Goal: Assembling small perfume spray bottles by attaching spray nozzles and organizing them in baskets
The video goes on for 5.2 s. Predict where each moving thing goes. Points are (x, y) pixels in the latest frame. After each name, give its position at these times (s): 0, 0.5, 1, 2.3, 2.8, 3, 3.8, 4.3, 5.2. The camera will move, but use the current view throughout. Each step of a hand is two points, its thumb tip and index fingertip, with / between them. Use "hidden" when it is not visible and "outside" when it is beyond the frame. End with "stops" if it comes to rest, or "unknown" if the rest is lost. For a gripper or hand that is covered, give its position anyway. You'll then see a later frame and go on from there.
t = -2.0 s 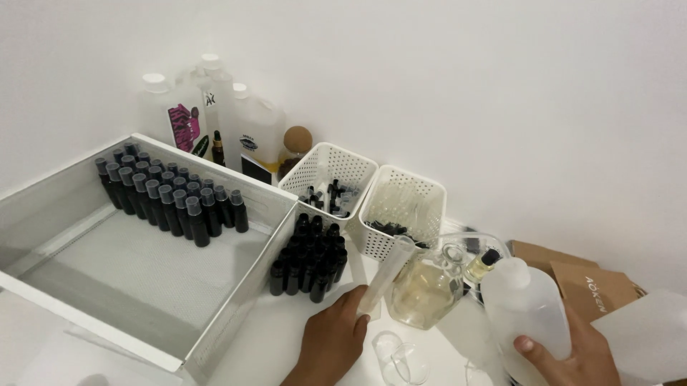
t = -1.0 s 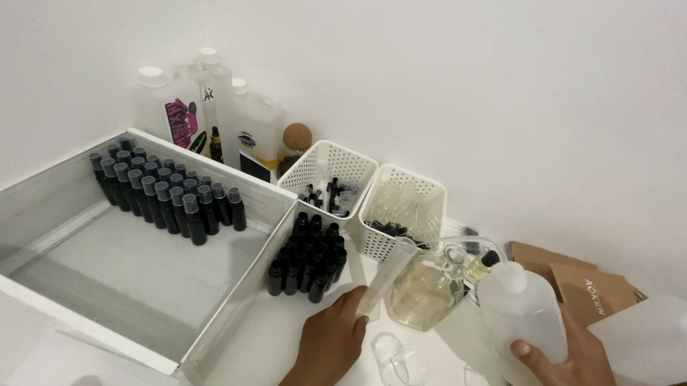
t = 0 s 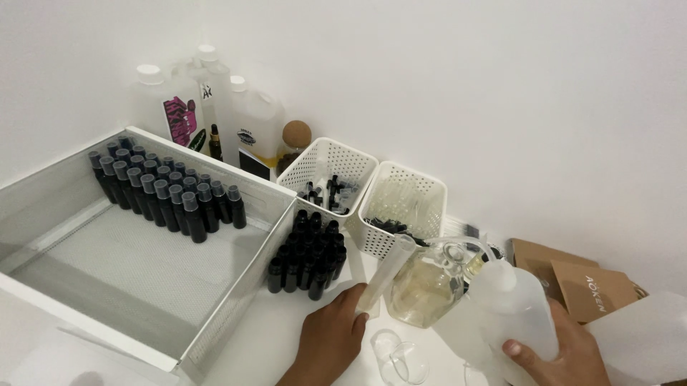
plastic squeeze wash bottle: (513, 320) (507, 292) (465, 285) stops
clear plastic graduated cylinder: (383, 278) (383, 275) (384, 273) (396, 267) (445, 303) (474, 323) (436, 294) (428, 288) (430, 288)
small glass beaker: (398, 357) (398, 357) (398, 357) (351, 287) (358, 290) (362, 293) (370, 296) stops
left hand: (363, 316)/(365, 287) (364, 315)/(363, 283) (351, 309)/(359, 284) (359, 309)/(338, 267) (366, 312)/(346, 270) (368, 313)/(349, 271) (374, 320)/(358, 277) (373, 320)/(360, 278) (374, 322)/(364, 283)
right hand: (509, 340)/(524, 296) (487, 307)/(512, 281) (512, 304)/(553, 293) (383, 261)/(403, 249) (454, 275)/(451, 247) (470, 289)/(456, 258) (428, 306)/(424, 280) stops

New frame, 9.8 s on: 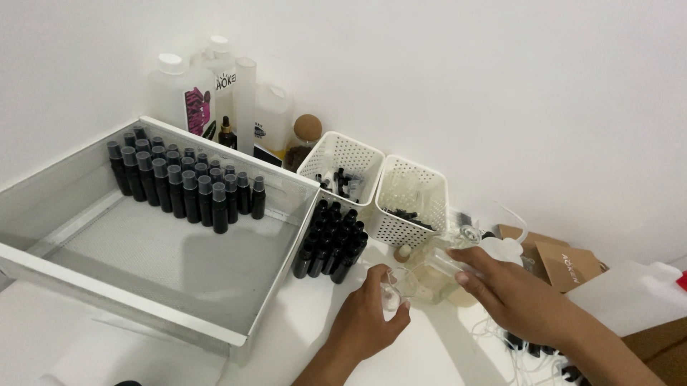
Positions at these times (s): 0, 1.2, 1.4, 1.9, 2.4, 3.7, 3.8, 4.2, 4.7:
clear plastic graduated cylinder: (452, 265) (452, 264) (450, 266) (430, 280) (431, 275) (414, 239) (416, 234) (410, 240) (410, 240)
small glass beaker: (398, 289) (397, 289) (398, 289) (398, 290) (399, 290) (382, 281) (383, 280) (391, 282) (445, 271)
left hand: (406, 306)/(390, 274) (406, 305)/(391, 274) (407, 306)/(391, 275) (407, 307)/(392, 274) (407, 308)/(392, 278) (395, 302)/(373, 260) (395, 302)/(374, 260) (403, 304)/(382, 262) (394, 289)/(384, 255)
right hand: (461, 275)/(446, 254) (463, 274)/(450, 252) (459, 277)/(447, 255) (440, 290)/(430, 273) (444, 275)/(432, 256) (416, 229)/(432, 215) (417, 228)/(435, 208) (430, 260)/(447, 238) (430, 283)/(439, 258)

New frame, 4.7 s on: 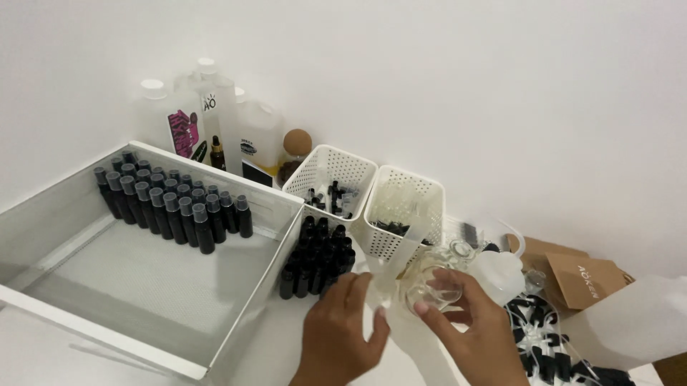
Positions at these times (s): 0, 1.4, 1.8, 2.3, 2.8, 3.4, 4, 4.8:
small glass beaker: (436, 292) (442, 291) (427, 290) (439, 276) (459, 194) (423, 180) (403, 186) (401, 193)
small black perfume bottle: hidden (360, 291) (352, 281) (355, 276) (367, 211) (359, 207) (365, 211) (368, 218)
left hand: (380, 312)/(368, 276) (361, 295)/(357, 280) (346, 280)/(358, 258) (361, 283)/(355, 257) (372, 219)/(369, 197) (365, 214)/(360, 193) (371, 221)/(367, 199) (375, 227)/(373, 207)
right hand: (418, 306)/(431, 276) (428, 310)/(432, 274) (410, 305)/(420, 273) (430, 289)/(445, 248) (454, 210)/(465, 169) (422, 198)/(423, 160) (405, 200)/(399, 163) (415, 205)/(397, 169)

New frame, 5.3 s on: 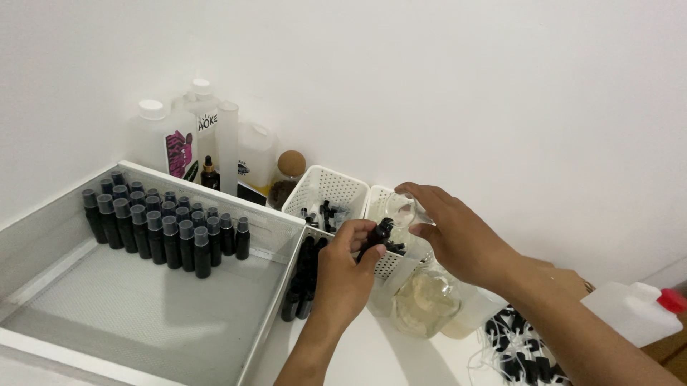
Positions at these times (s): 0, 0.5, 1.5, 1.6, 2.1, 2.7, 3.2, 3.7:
right hand: (418, 227)/(399, 194) (417, 225)/(397, 194) (418, 224)/(395, 192) (418, 224)/(394, 192) (419, 223)/(392, 192) (422, 222)/(391, 192) (424, 221)/(389, 191) (431, 222)/(384, 194)

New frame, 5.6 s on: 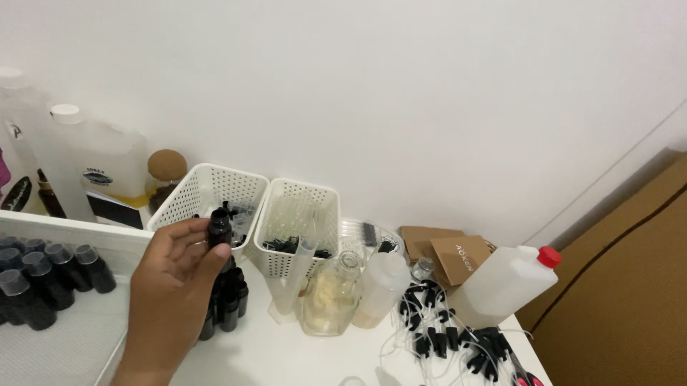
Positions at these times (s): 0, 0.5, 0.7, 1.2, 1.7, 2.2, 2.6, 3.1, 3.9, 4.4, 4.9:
small black perfume bottle: (219, 233) (235, 236) (229, 232) (221, 234) (236, 240) (236, 248) (207, 248) (192, 245) (191, 247) (199, 251) (204, 257)
black spray nozzle with dip tube: hidden hidden hidden (413, 277) (342, 247) (295, 223) (259, 214) (231, 215) (216, 211) (201, 211) (211, 200)
left hand: (224, 248)/(209, 224) (240, 249)/(232, 226) (235, 245)/(227, 223) (227, 244)/(223, 217) (244, 249)/(240, 224) (242, 253)/(246, 229) (214, 246)/(227, 224) (204, 247)/(209, 220) (192, 230)/(218, 221) (185, 227)/(220, 241) (200, 239)/(234, 231)

